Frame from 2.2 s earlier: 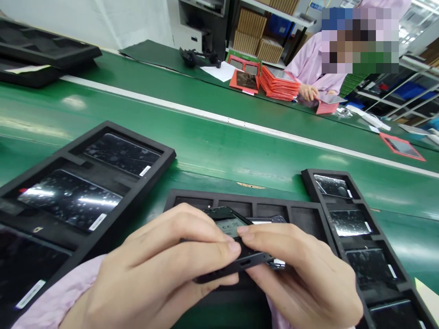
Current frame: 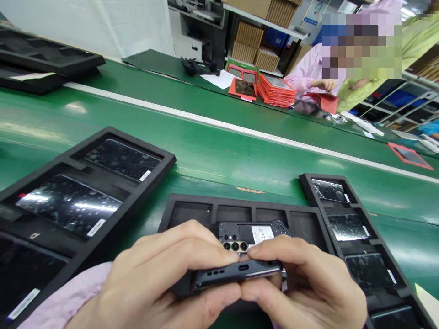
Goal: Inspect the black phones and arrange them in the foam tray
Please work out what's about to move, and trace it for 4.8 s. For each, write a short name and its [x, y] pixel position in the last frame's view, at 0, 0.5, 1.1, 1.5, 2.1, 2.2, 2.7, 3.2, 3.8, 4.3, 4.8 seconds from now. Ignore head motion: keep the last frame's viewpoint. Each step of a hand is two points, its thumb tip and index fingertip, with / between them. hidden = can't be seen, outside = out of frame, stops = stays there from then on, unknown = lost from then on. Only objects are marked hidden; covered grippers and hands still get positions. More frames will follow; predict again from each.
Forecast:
black phone: [237, 271] [235, 268] [235, 266] [235, 269] [238, 273] [238, 273] [237, 272] [238, 272] [242, 241] [249, 262] [249, 258]
left hand: [235, 276]/[233, 268] [230, 267]/[233, 266] [232, 267]/[231, 264] [231, 270]/[232, 270] [236, 277]/[233, 268] [237, 276]/[233, 266] [236, 279]/[232, 270] [233, 279]/[233, 273] [238, 245]/[235, 184] [249, 270]/[245, 189] [243, 257]/[246, 188]
right hand: [223, 264]/[242, 257] [226, 261]/[242, 256] [226, 264]/[242, 254] [223, 274]/[241, 259] [224, 267]/[244, 263] [223, 263]/[243, 260] [223, 275]/[241, 262] [223, 273]/[242, 264] [254, 275]/[269, 243] [202, 313]/[249, 197] outside/[259, 204]

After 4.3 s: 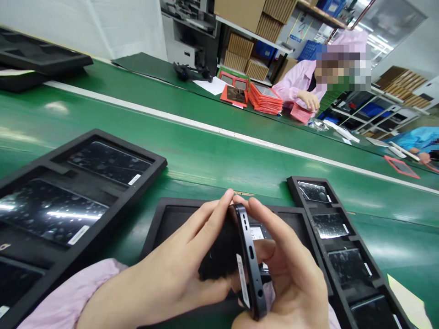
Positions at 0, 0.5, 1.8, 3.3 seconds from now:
black phone: [237, 256] [236, 251] [242, 266] [241, 264]
left hand: [238, 266]/[233, 189] [232, 254]/[234, 188] [216, 246]/[243, 207] [225, 273]/[241, 193]
right hand: [193, 305]/[237, 197] [211, 317]/[245, 201] [237, 319]/[250, 229] outside/[248, 203]

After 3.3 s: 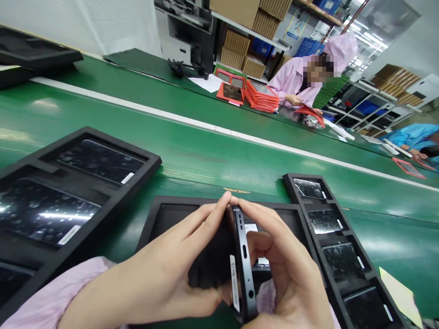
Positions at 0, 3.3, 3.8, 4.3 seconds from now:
right hand: outside/[237, 197] outside/[224, 200] outside/[225, 201] outside/[229, 203]

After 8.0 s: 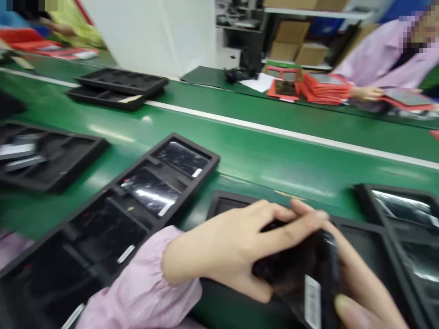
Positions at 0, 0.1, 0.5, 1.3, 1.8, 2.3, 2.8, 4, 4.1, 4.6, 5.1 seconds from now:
black phone: [302, 272] [300, 275] [303, 280] [301, 286] [297, 279] [300, 283] [290, 264] [296, 270] [294, 264] [282, 246] [294, 253]
left hand: [275, 271]/[323, 218] [273, 272]/[329, 214] [273, 260]/[329, 216] [253, 272]/[319, 224] [254, 261]/[323, 224] [253, 257]/[327, 236] [253, 245]/[325, 236] [259, 253]/[324, 227] [258, 250]/[322, 230] [257, 234]/[314, 221] [265, 244]/[317, 218]

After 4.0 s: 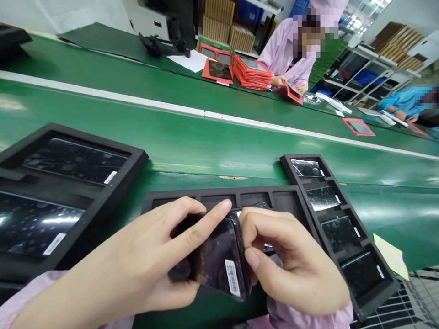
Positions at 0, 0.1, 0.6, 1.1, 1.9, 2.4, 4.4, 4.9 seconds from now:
black phone: [213, 253] [212, 247] [207, 231] [212, 235] [216, 242] [222, 248] [190, 209] [204, 209]
left hand: [189, 246]/[230, 201] [188, 243]/[231, 204] [188, 226]/[228, 196] [193, 234]/[225, 195] [195, 243]/[228, 184] [200, 250]/[236, 180] [186, 243]/[206, 163] [200, 247]/[216, 168]
right hand: [242, 254]/[262, 264] [242, 252]/[263, 261] [242, 226]/[245, 236] [246, 227]/[248, 242] [241, 229]/[251, 248] [240, 230]/[248, 251] unknown

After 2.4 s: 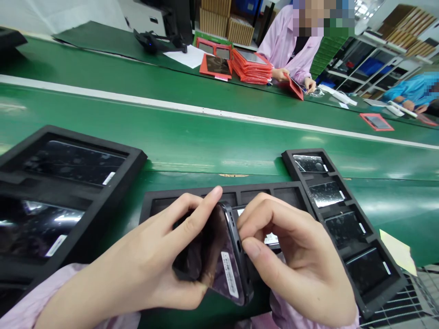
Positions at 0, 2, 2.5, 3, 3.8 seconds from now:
black phone: [218, 250] [185, 210] [201, 210] [194, 243] [187, 244]
left hand: [198, 251]/[231, 179] [182, 245]/[201, 161] [196, 249]/[212, 166] [208, 273]/[196, 157] [199, 243]/[204, 178]

